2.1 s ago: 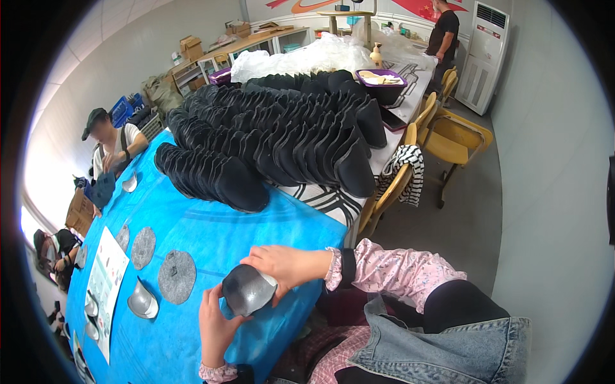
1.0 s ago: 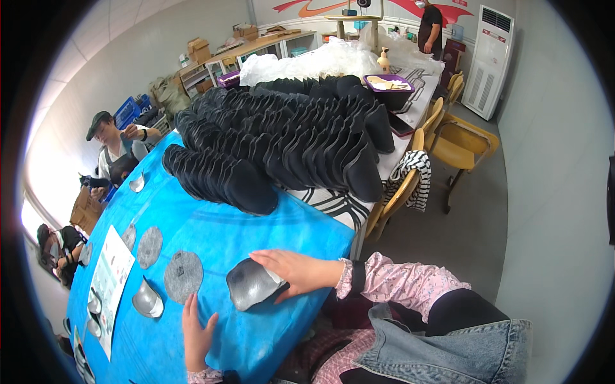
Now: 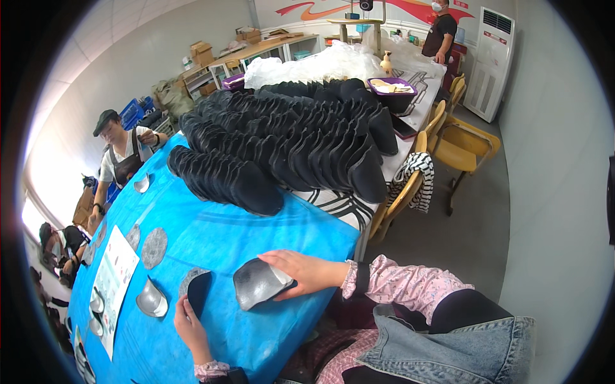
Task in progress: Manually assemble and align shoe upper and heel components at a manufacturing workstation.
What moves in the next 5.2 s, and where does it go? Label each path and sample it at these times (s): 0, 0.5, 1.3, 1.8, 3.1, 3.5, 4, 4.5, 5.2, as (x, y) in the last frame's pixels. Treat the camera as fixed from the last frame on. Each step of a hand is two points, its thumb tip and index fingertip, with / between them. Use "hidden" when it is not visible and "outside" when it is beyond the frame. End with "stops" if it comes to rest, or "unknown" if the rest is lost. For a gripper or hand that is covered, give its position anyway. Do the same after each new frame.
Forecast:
wide curved black and silver heel piece: (261, 283) (272, 274) (269, 277) (258, 280) (258, 280) (258, 280) (258, 280) (258, 280) (237, 257)
curved black and silver heel piece: (152, 300) (152, 300) (143, 291) (256, 276) (219, 364) (248, 363) (163, 342) (165, 330) (165, 345)
gray oval felt piece with a dark mark: (195, 289) (181, 293) (198, 295) stops
left hand: (187, 300)/(185, 296) (178, 300)/(173, 299) (153, 284)/(118, 294) (261, 336)/(199, 301) (181, 353)/(184, 334) (211, 377)/(185, 340) (180, 354)/(142, 344) (177, 342)/(144, 338) (174, 352)/(147, 349)
right hand: (280, 297)/(260, 254) (284, 295)/(260, 255) (283, 298)/(258, 255) (283, 245)/(247, 249) outside/(218, 319) (280, 371)/(221, 329) (266, 327)/(236, 279) (287, 296)/(260, 234) (268, 268)/(234, 242)

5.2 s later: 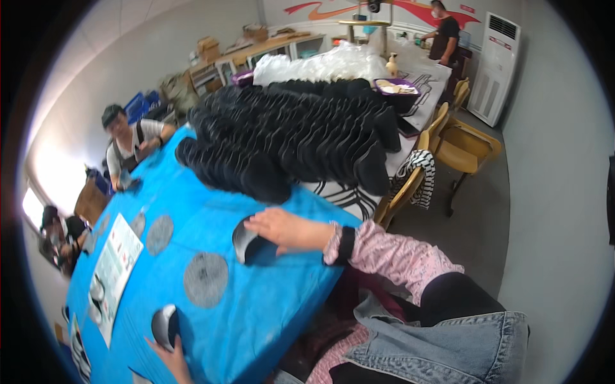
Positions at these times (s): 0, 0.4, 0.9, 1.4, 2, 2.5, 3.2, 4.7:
wide curved black and silver heel piece: (248, 240) (260, 233) stops
left hand: (174, 333)/(147, 330) (172, 333)/(150, 327) (174, 334)/(151, 328) (175, 334)/(152, 328) (173, 334)/(147, 329) (172, 334)/(144, 333) (182, 335)/(149, 335) (205, 295)/(181, 267)
right hand: (278, 251)/(247, 224) (281, 271)/(296, 266) (284, 267)/(289, 261) stops

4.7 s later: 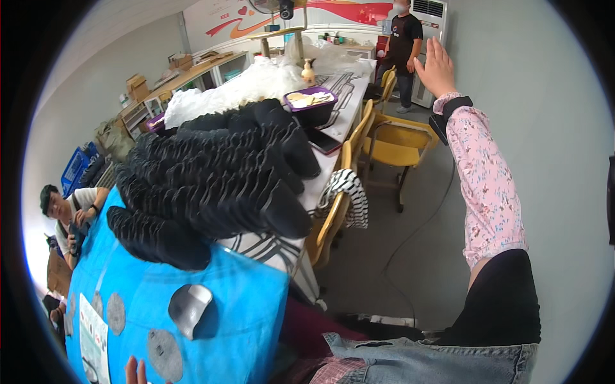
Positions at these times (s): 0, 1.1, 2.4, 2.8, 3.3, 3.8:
left hand: (163, 381)/(134, 362) (314, 135)/(316, 123) (245, 351)/(237, 329) (246, 355)/(235, 335) (247, 375)/(235, 358) outside/(233, 370)
right hand: (407, 58)/(417, 40) (325, 76)/(268, 92) (332, 60)/(313, 77) (343, 61)/(318, 80) (322, 94)/(317, 93) (326, 98)/(325, 107)

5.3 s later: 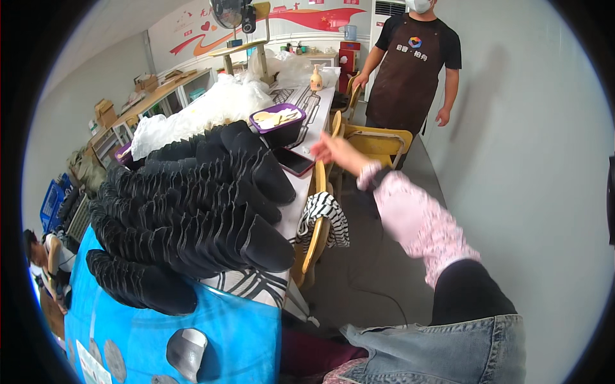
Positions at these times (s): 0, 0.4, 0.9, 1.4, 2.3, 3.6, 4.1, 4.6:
cream pump lotion bottle: (315, 80) (315, 80) (315, 80) (315, 80) (315, 80) (225, 270) (229, 295) (232, 300)
left hand: outside (232, 379)/(230, 369) (236, 378)/(237, 368) (224, 380)/(222, 373) (211, 382)/(216, 378) (251, 378)/(241, 366) (212, 297)/(192, 267) (213, 309)/(196, 274)
right hand: (322, 129)/(313, 149) (324, 241)/(318, 230) (321, 231)/(318, 226) (395, 95)/(391, 93) (338, 120)/(366, 104) (237, 312)/(232, 282) (248, 229)/(207, 251) (227, 230)/(196, 259)

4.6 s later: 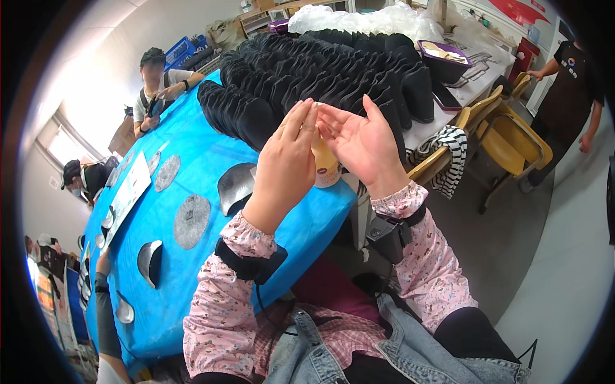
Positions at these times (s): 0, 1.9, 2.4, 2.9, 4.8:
cream pump lotion bottle: (325, 161) (309, 161) (309, 161) (309, 161) (428, 102)
left hand: (305, 147)/(315, 105) (194, 300)/(141, 190) (200, 299)/(193, 229) (213, 217)/(257, 228) (437, 130)/(438, 117)
right hand: (364, 94)/(319, 103) (214, 301)/(189, 222) (233, 289)/(200, 224) (263, 272)/(246, 256) (427, 122)/(427, 97)

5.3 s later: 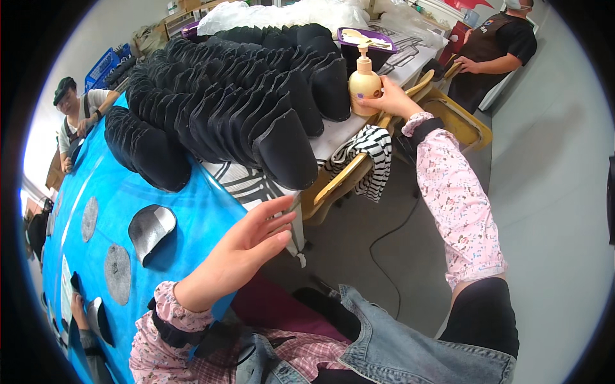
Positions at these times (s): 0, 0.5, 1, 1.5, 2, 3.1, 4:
left hand: (291, 233)/(297, 197) (255, 268)/(262, 226) (217, 337)/(177, 230) outside/(104, 346) unknown
right hand: (360, 99)/(373, 79) (363, 95)/(371, 79) (235, 383)/(184, 273) (146, 380)/(108, 361) outside (151, 370)/(133, 357) (109, 294)/(102, 295)

